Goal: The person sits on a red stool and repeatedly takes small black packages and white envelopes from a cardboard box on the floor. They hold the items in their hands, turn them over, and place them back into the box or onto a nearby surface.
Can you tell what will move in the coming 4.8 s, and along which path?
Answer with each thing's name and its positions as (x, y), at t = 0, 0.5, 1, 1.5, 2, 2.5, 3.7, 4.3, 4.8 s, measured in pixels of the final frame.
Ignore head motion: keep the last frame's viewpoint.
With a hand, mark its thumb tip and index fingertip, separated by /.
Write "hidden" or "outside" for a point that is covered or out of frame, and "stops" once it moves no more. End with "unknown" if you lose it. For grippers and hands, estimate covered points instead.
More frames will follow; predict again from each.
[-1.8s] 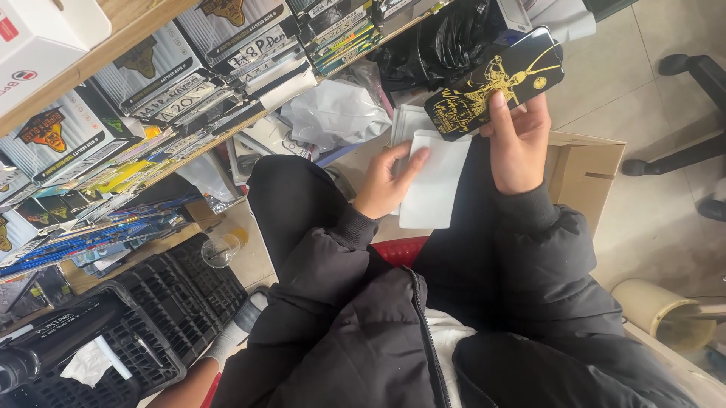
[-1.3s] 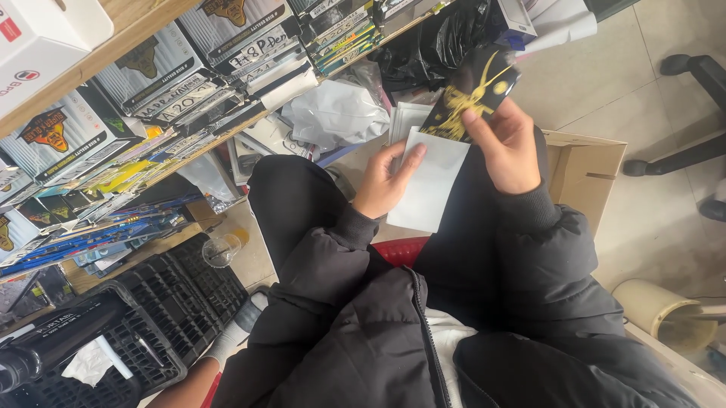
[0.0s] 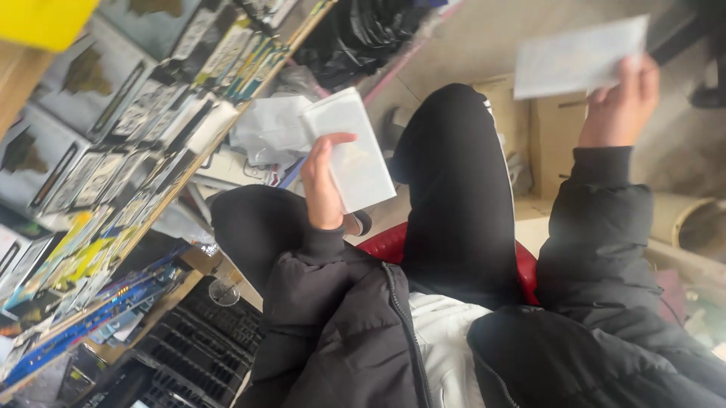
white paper sleeve: (580, 58) (500, 152) hidden hidden hidden hidden hidden hidden hidden
stack of white sleeves: (349, 151) (375, 143) (368, 147) (338, 157) (317, 126) (320, 135) (313, 134) (318, 129) (305, 130)
white paper sleeve: hidden hidden hidden hidden (354, 145) (360, 153) (354, 172) (360, 170) (353, 170)
left hand: (324, 142)/(355, 142) (349, 133)/(377, 132) (340, 139)/(366, 131) (332, 150)/(330, 129) (350, 142)/(339, 123) (356, 157)/(360, 149) (337, 151)/(350, 155) (343, 150)/(347, 129) (330, 149)/(339, 132)
right hand: (620, 62)/(623, 60) (504, 168)/(511, 161) (515, 142)/(520, 132) (364, 92)/(360, 73) (362, 90)/(360, 83) (371, 86)/(370, 94) (360, 88)/(366, 30) (364, 89)/(359, 30) (350, 120)/(334, 88)

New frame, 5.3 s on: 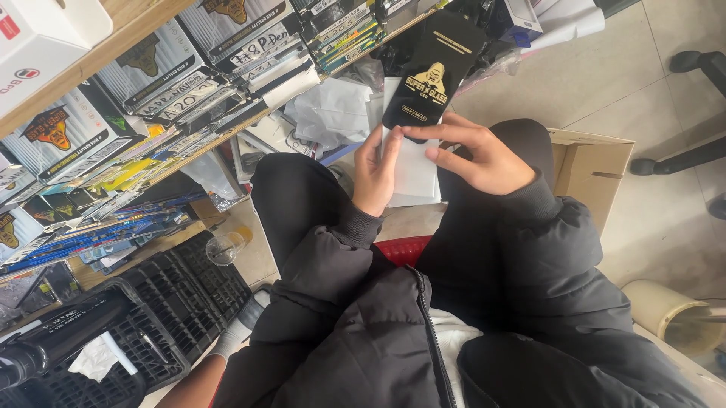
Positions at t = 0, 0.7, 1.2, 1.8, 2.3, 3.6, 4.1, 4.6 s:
white paper sleeve: (413, 164) (425, 169) (428, 172) (427, 169) (414, 166) (429, 172) (414, 165) (427, 170)
black Super X Glass screen protector: (432, 77) (453, 92) (461, 99) (454, 97) (434, 81) (460, 96) (432, 83) (451, 99)
left hand: (398, 131)/(410, 124) (412, 140)/(421, 134) (421, 142)/(427, 150) (417, 141)/(422, 145) (400, 131)/(409, 117) (419, 143)/(426, 144) (398, 131)/(410, 122) (416, 138)/(422, 149)
right hand: (430, 150)/(407, 130) (447, 120)/(444, 77) (473, 91)/(489, 42) (466, 98)/(475, 52) (429, 149)/(409, 129) (456, 111)/(445, 81) (433, 137)/(412, 114) (476, 92)/(481, 49)

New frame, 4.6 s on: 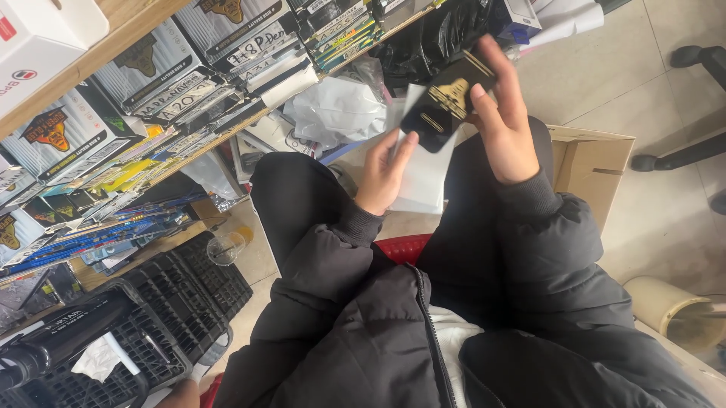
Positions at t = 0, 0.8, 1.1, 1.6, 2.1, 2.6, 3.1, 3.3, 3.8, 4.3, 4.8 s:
stack of white sleeves: (396, 114) (402, 115) (400, 115) (396, 114) (392, 114) (396, 114) (402, 116) (401, 118) (410, 118) (406, 120) (403, 119)
white paper sleeve: (425, 168) (428, 172) (415, 164) (416, 164) (422, 167) (424, 170) (431, 171) (434, 166) (434, 177) (431, 182) (427, 183)
black Super X Glass screen protector: (449, 96) (458, 98) (435, 84) (435, 85) (448, 92) (454, 92) (462, 95) (470, 91) (507, 65) (470, 92) (441, 113)
left hand: (414, 136)/(420, 147) (418, 140)/(416, 154) (403, 130)/(414, 119) (405, 126)/(418, 126) (411, 134)/(421, 135) (413, 138)/(422, 129) (420, 140)/(431, 137) (405, 131)/(419, 128) (421, 140)/(424, 154) stops
right hand: (474, 90)/(478, 47) (480, 86)/(491, 38) (435, 127)/(416, 108) (457, 105)/(452, 67) (459, 101)/(457, 71) (430, 139)/(409, 121) (469, 92)/(473, 69) (474, 92)/(472, 72) (519, 68)/(522, 40) (477, 89)/(473, 74) (459, 100)/(457, 82)

